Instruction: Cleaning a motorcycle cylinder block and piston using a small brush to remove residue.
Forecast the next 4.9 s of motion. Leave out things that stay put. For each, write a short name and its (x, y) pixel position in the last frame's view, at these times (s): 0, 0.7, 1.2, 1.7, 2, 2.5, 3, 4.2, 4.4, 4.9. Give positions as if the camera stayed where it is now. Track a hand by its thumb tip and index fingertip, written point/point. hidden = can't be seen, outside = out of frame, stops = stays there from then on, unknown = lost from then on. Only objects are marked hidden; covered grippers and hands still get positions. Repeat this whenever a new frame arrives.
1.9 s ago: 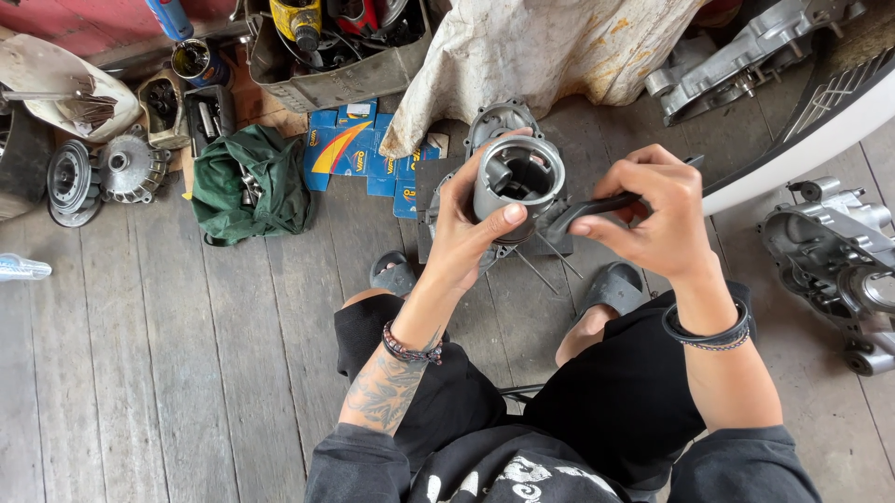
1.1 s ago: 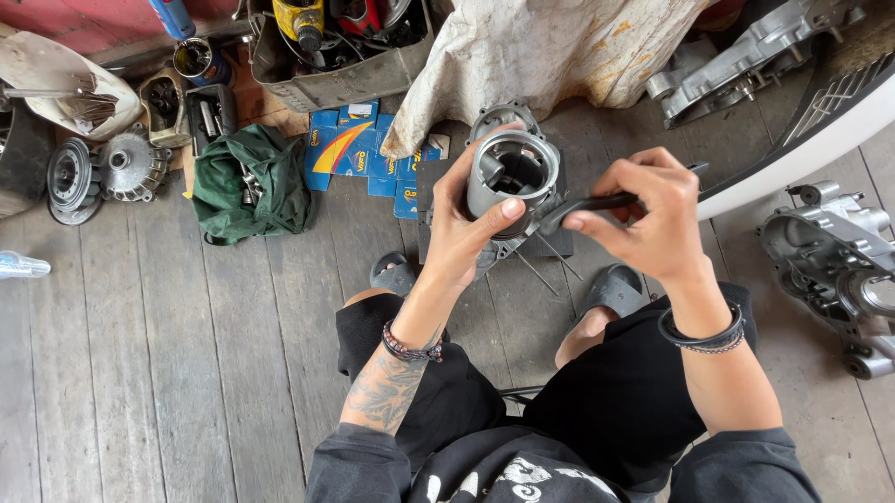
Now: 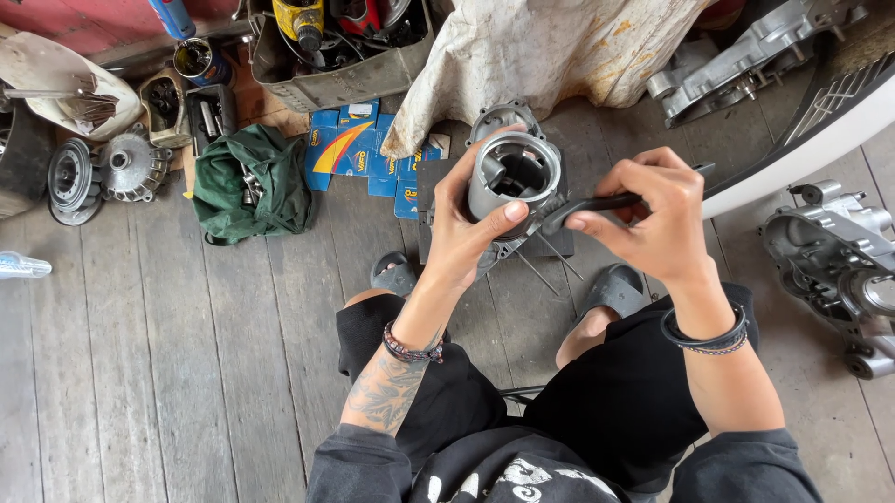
silver metal piston: (512, 183) (513, 183) (514, 182) (516, 179) (515, 181) (513, 184) (514, 181) (491, 173) stops
small black wire brush: (624, 200) (622, 201) (625, 200) (633, 194) (631, 195) (626, 199) (625, 206) (593, 224) (597, 213) (600, 213)
left hand: (532, 204)/(515, 126) (533, 205)/(517, 125) (537, 209)/(514, 125) (544, 209)/(515, 126) (540, 211)/(513, 125) (533, 205)/(513, 125) (531, 202)/(514, 124) (509, 195)/(482, 118) stops
right hand: (563, 219)/(599, 206) (564, 218)/(598, 207) (562, 215)/(599, 204) (567, 206)/(607, 199) (564, 208)/(604, 198) (563, 217)/(599, 207) (571, 220)/(590, 209) (558, 216)/(557, 216) (561, 207)/(560, 207) (562, 207)/(560, 206)

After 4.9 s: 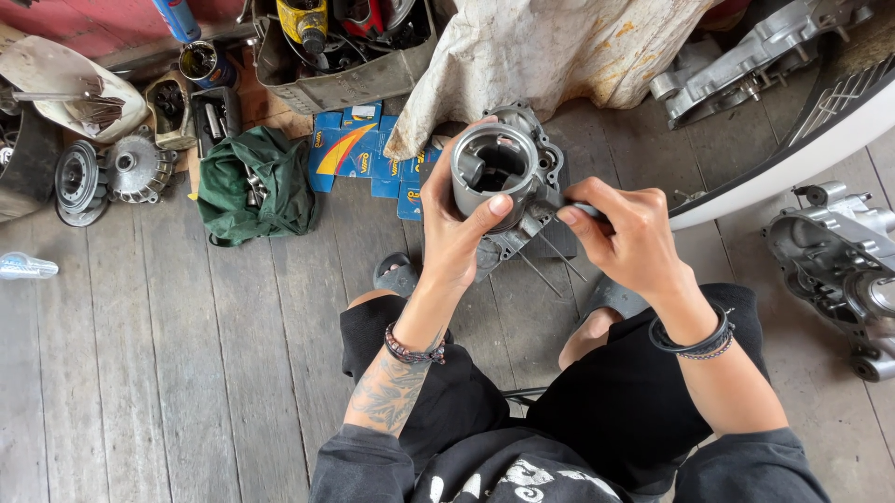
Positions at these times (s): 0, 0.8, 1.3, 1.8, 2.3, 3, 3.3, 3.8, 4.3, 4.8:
silver metal piston: (495, 176) (495, 174) (491, 174) (501, 185) (504, 200) (504, 202) (504, 201) (502, 199) (505, 201) (511, 205)
small black wire brush: (601, 214) (596, 219) (595, 224) (599, 223) (604, 218) (606, 206) (608, 204) (609, 203) (619, 193) (618, 186)
left hand: (510, 196)/(483, 121) (509, 194)/(484, 120) (507, 194)/(483, 123) (497, 166)/(481, 154) (485, 166)/(500, 152) (500, 173)/(499, 154) (499, 174)/(499, 154) (499, 173)/(499, 153) (502, 176)/(500, 154) (523, 192)/(516, 159)
right hand: (563, 208)/(561, 207) (560, 212)/(559, 212) (559, 216)/(558, 217) (559, 217)/(559, 217) (568, 210)/(570, 208) (554, 211)/(561, 204) (560, 206)/(568, 200) (560, 207)/(567, 205) (568, 198)/(575, 191) (565, 210)/(574, 187)

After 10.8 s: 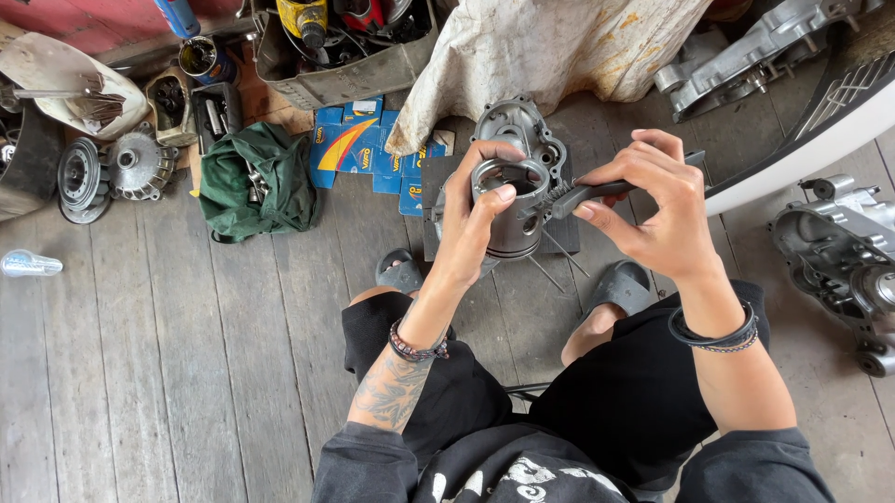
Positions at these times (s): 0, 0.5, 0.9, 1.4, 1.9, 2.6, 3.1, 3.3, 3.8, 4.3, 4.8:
silver metal piston: (510, 207) (514, 209) (517, 211) (516, 209) (514, 207) (513, 205) (508, 201) (507, 198) (509, 194) (508, 188) (513, 186)
small black wire brush: (624, 186) (621, 189) (630, 181) (623, 190) (627, 183) (622, 186) (604, 217) (590, 216) (575, 226) (589, 224) (588, 231)
left hand: (507, 185)/(518, 157) (512, 191)/(524, 160) (516, 192)/(526, 162) (517, 190)/(525, 162) (519, 190)/(522, 160) (516, 191)/(519, 158) (511, 185)/(510, 150) (511, 184)/(507, 149) (518, 183)/(506, 144) (525, 177)/(500, 140) (527, 177)/(504, 142)
right hand: (572, 205)/(581, 186) (569, 212)/(577, 192) (577, 204)/(585, 185) (571, 210)/(580, 190) (572, 204)/(581, 185) (570, 207)/(580, 188) (564, 205)/(567, 202) (563, 200)/(566, 209) (560, 205)/(573, 223) (568, 191)/(576, 215) (568, 200)/(584, 217)

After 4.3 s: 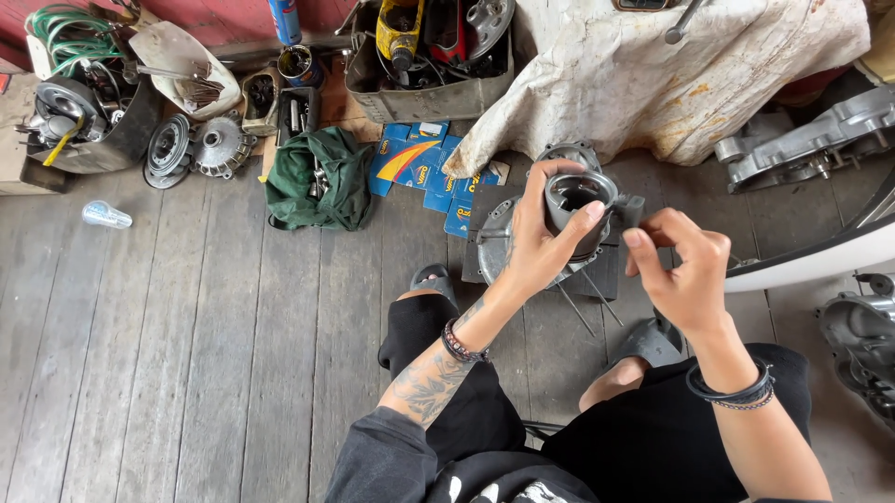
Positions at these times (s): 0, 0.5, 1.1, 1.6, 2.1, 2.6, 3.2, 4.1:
small black wire brush: (646, 263) (644, 268) (625, 274) (637, 274) (635, 278) (632, 279) (634, 280) (624, 272)
right hand: (630, 228)/(633, 253) (630, 235)/(641, 255) (613, 235)/(619, 261) (622, 233)/(623, 259) (615, 238)/(623, 264) (610, 244)/(620, 265) (616, 240)/(621, 265) (591, 255)/(611, 268)

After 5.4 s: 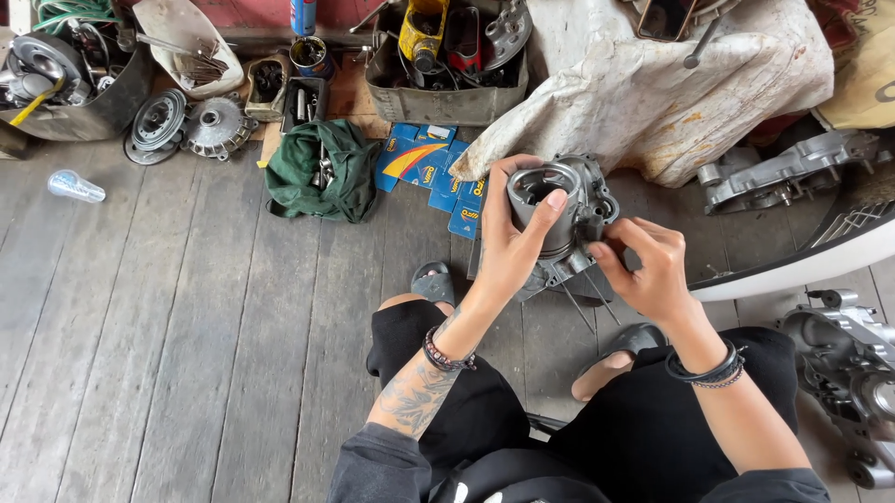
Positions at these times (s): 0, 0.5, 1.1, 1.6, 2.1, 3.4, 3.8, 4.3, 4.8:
silver metal piston: (544, 208) (558, 201) (556, 189) (591, 189) (570, 178) (592, 182) stops
small black wire brush: (615, 251) (617, 244) (620, 195) (667, 242) (641, 220) (639, 235) stops
left hand: (556, 193)/(535, 162) (578, 191)/(543, 140) (559, 150)/(567, 134) (582, 143)/(614, 161) (567, 142)/(585, 157) (584, 152)/(588, 170) (580, 152)/(591, 171) (572, 146)/(588, 171) (570, 151)/(588, 173)
right hand: (591, 243)/(603, 250) (605, 238)/(604, 244) (606, 192)/(610, 209) (637, 233)/(647, 233) (611, 206)/(617, 203) (617, 215)/(626, 216) stops

